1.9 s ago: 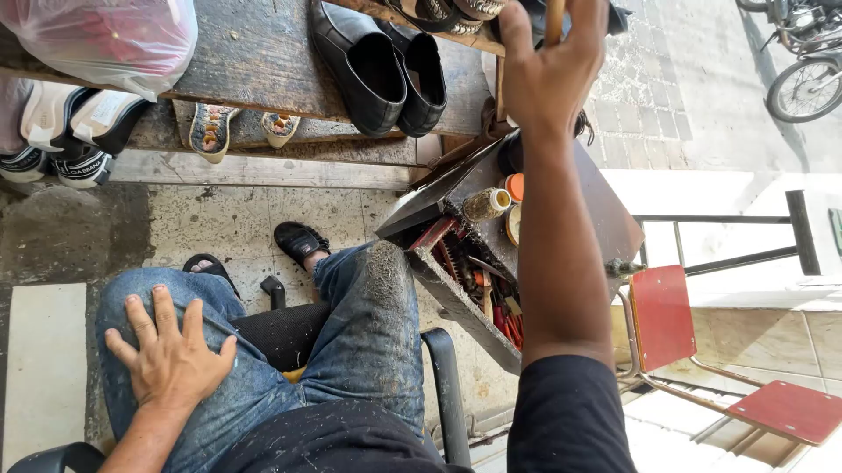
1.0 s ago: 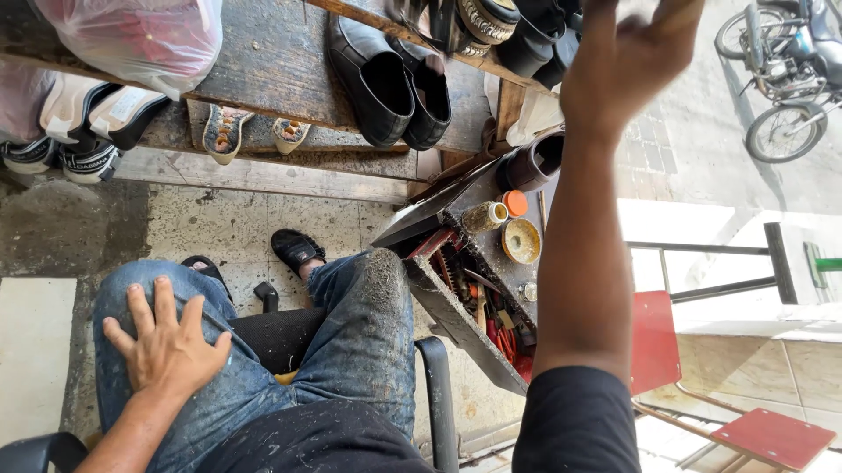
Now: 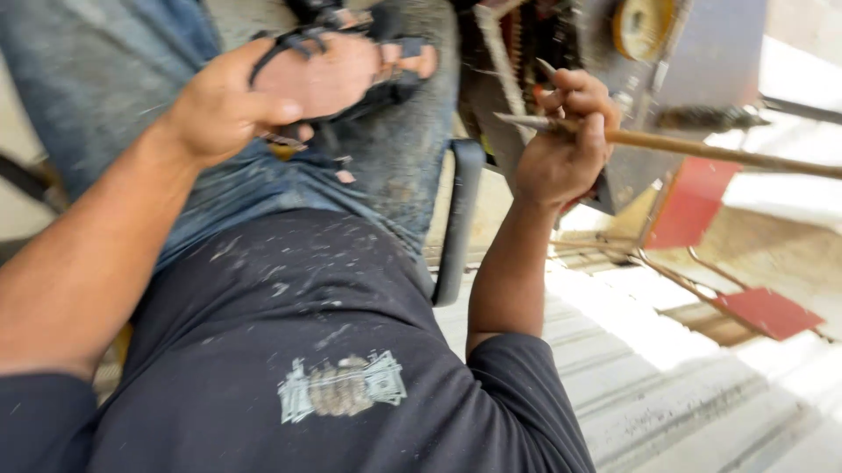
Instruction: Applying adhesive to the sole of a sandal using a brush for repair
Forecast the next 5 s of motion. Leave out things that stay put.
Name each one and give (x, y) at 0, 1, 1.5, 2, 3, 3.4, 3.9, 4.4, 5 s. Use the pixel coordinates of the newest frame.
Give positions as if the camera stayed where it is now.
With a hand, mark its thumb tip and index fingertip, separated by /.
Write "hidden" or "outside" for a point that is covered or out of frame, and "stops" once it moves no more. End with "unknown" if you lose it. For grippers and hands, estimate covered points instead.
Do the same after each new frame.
black strappy sandal with pink sole: (345, 76) (347, 132) (348, 127) (350, 132) (354, 132) (356, 135) stops
long wooden-handled brush: (678, 147) (822, 47) outside (732, 80) (466, 214) (484, 211) (456, 224) (516, 176) (543, 126)
left hand: (299, 110)/(306, 69) (301, 145)/(317, 140) (318, 120)/(366, 125) (319, 108)/(351, 128) (334, 116)/(355, 134) (339, 117)/(363, 136) (339, 120)/(362, 134) (339, 123)/(350, 142) (341, 128)/(356, 131)

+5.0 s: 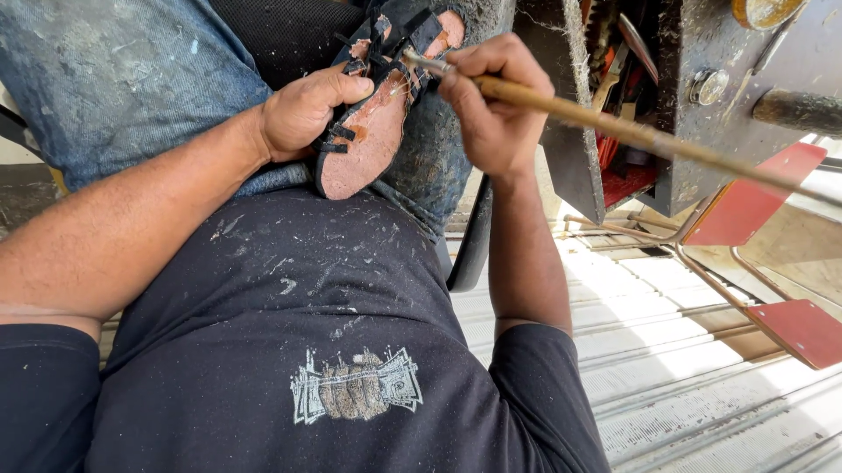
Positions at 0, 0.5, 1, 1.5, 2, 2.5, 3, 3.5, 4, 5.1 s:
long wooden-handled brush: (618, 127) (591, 219) (477, 230) (479, 258) (540, 253) (506, 240) (499, 226) (534, 159) (544, 157) (510, 250)
right hand: (444, 74)/(459, 75) (458, 102)/(466, 116) (400, 122)/(408, 127) (397, 121)/(407, 136) (412, 157)/(419, 168) (388, 169)/(392, 177) (399, 168)/(405, 177) (399, 144)/(415, 147) (415, 126)/(428, 137) (410, 146)/(419, 158)

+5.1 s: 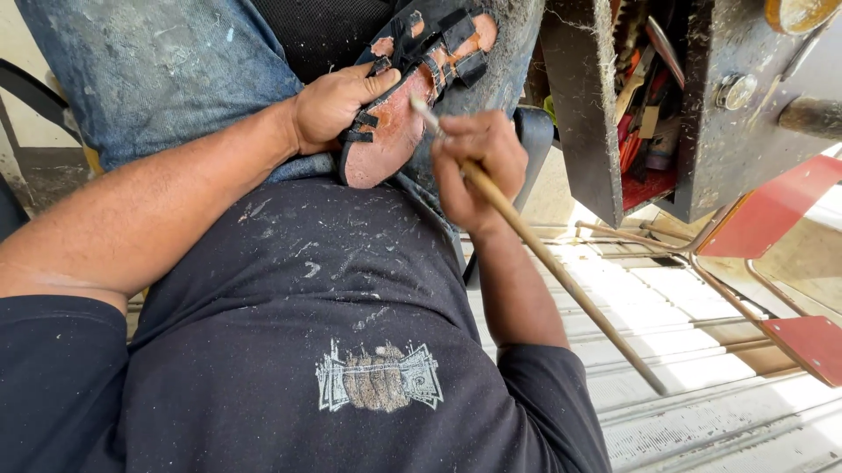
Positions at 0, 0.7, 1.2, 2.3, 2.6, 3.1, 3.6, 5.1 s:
long wooden-handled brush: (534, 244) (574, 237) (513, 245) (679, 79) (665, 173) (540, 176) (554, 171) (613, 143)
left hand: (394, 73)/(415, 84) (400, 79)/(415, 84) (398, 74)/(409, 65) (395, 80)/(413, 84) (390, 62)/(417, 101) (400, 80)/(413, 95) stops
right hand: (438, 138)/(447, 150) (442, 132)/(455, 148) (438, 134)/(444, 149) (526, 69)/(544, 72) (534, 76)/(550, 84) (491, 62)/(496, 72) (497, 52)/(504, 64) (504, 58)/(508, 65)

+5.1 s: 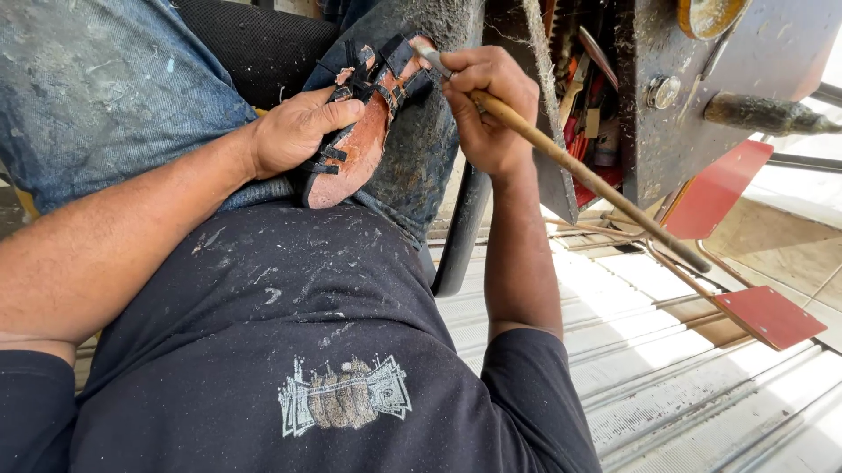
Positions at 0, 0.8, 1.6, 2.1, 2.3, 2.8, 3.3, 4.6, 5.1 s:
black strappy sandal with pink sole: (366, 118) (366, 120) (366, 112) (353, 108) (357, 110) (366, 34) (367, 4) (369, 29) (362, 30)
long wooden-handled brush: (555, 154) (613, 125) (498, 261) outside outside outside (820, 41) (590, 165) (588, 161)
left hand: (357, 106)/(370, 114) (352, 103)/(370, 117) (344, 83)/(361, 117) (303, 174)/(309, 126) (300, 164)/(325, 52) (304, 134)/outside (347, 83)/outside (364, 116)/outside (367, 109)/outside
right hand: (448, 80)/(452, 86) (455, 77)/(468, 80) (375, 188)/(371, 202) outside outside outside outside/(828, 14) (459, 60)/(468, 76) (456, 58)/(465, 70)

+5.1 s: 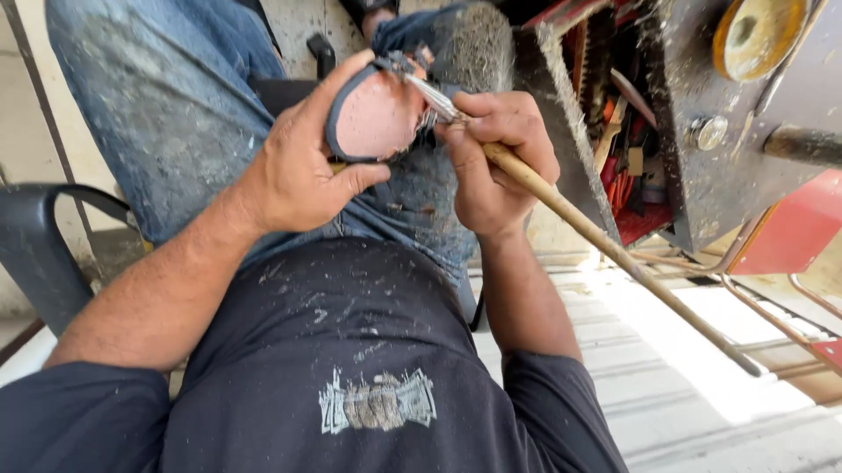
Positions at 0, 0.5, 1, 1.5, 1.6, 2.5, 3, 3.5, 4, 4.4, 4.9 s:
black strappy sandal with pink sole: (382, 112) (373, 91) (373, 138) (367, 141) (360, 146) (361, 149) (366, 150) (364, 149) (367, 139) (379, 135) (376, 130)
long wooden-handled brush: (579, 223) (607, 260) (602, 274) (548, 281) (518, 292) (552, 293) (579, 281) (566, 254) (707, 244) outside outside
left hand: (388, 174)/(363, 56) (342, 110)/(393, 44) (358, 112)/(391, 66) (343, 126)/(385, 63) (335, 132)/(379, 68) (346, 142)/(376, 104) (359, 146)/(388, 118) (357, 139)/(390, 95) (325, 109)/(412, 87) (339, 81)/(433, 92) (338, 81)/(420, 91)
right hand: (454, 137)/(462, 146) (469, 145)/(488, 154) (473, 131)/(492, 140) (431, 168)/(457, 170) (422, 184)/(445, 189) (446, 176)/(469, 184) (459, 157)/(481, 170) (460, 161)/(483, 172) (618, 98)/(641, 116) outside outside

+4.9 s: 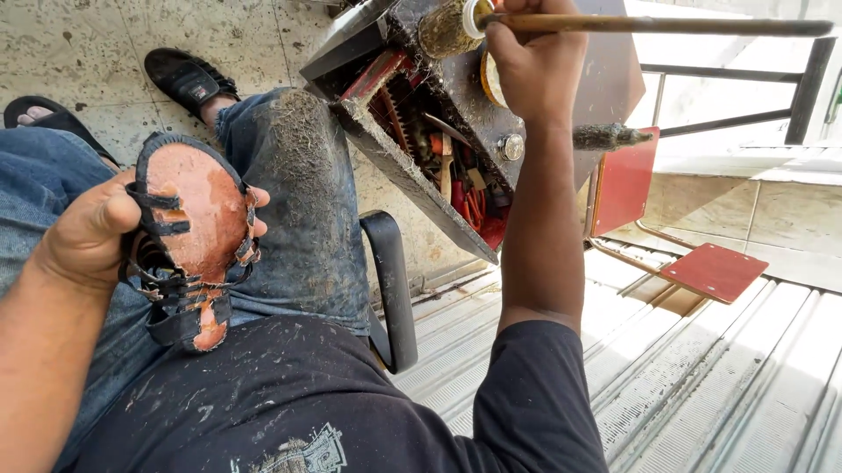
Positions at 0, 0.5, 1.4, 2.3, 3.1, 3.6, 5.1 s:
black strappy sandal with pink sole: (193, 236) (186, 234) (233, 289) (224, 298) (226, 309) (218, 303) (208, 295)
long wooden-handled brush: (651, 24) (627, 63) (434, 333) (393, 390) (437, 391) (435, 371) (412, 275)
left hand: (122, 214)/(236, 184) (115, 197)/(228, 178) (193, 267)/(251, 209) (208, 283)/(256, 201) (207, 256)/(260, 231) (205, 269)/(266, 213) (187, 236)/(237, 232)
right hand: (497, 25)/(505, 16) (564, 32)/(579, 23) (302, 308)/(322, 300) (270, 316)/(296, 314) (293, 313)/(307, 324) (283, 302)/(302, 306) (292, 267)/(317, 264)

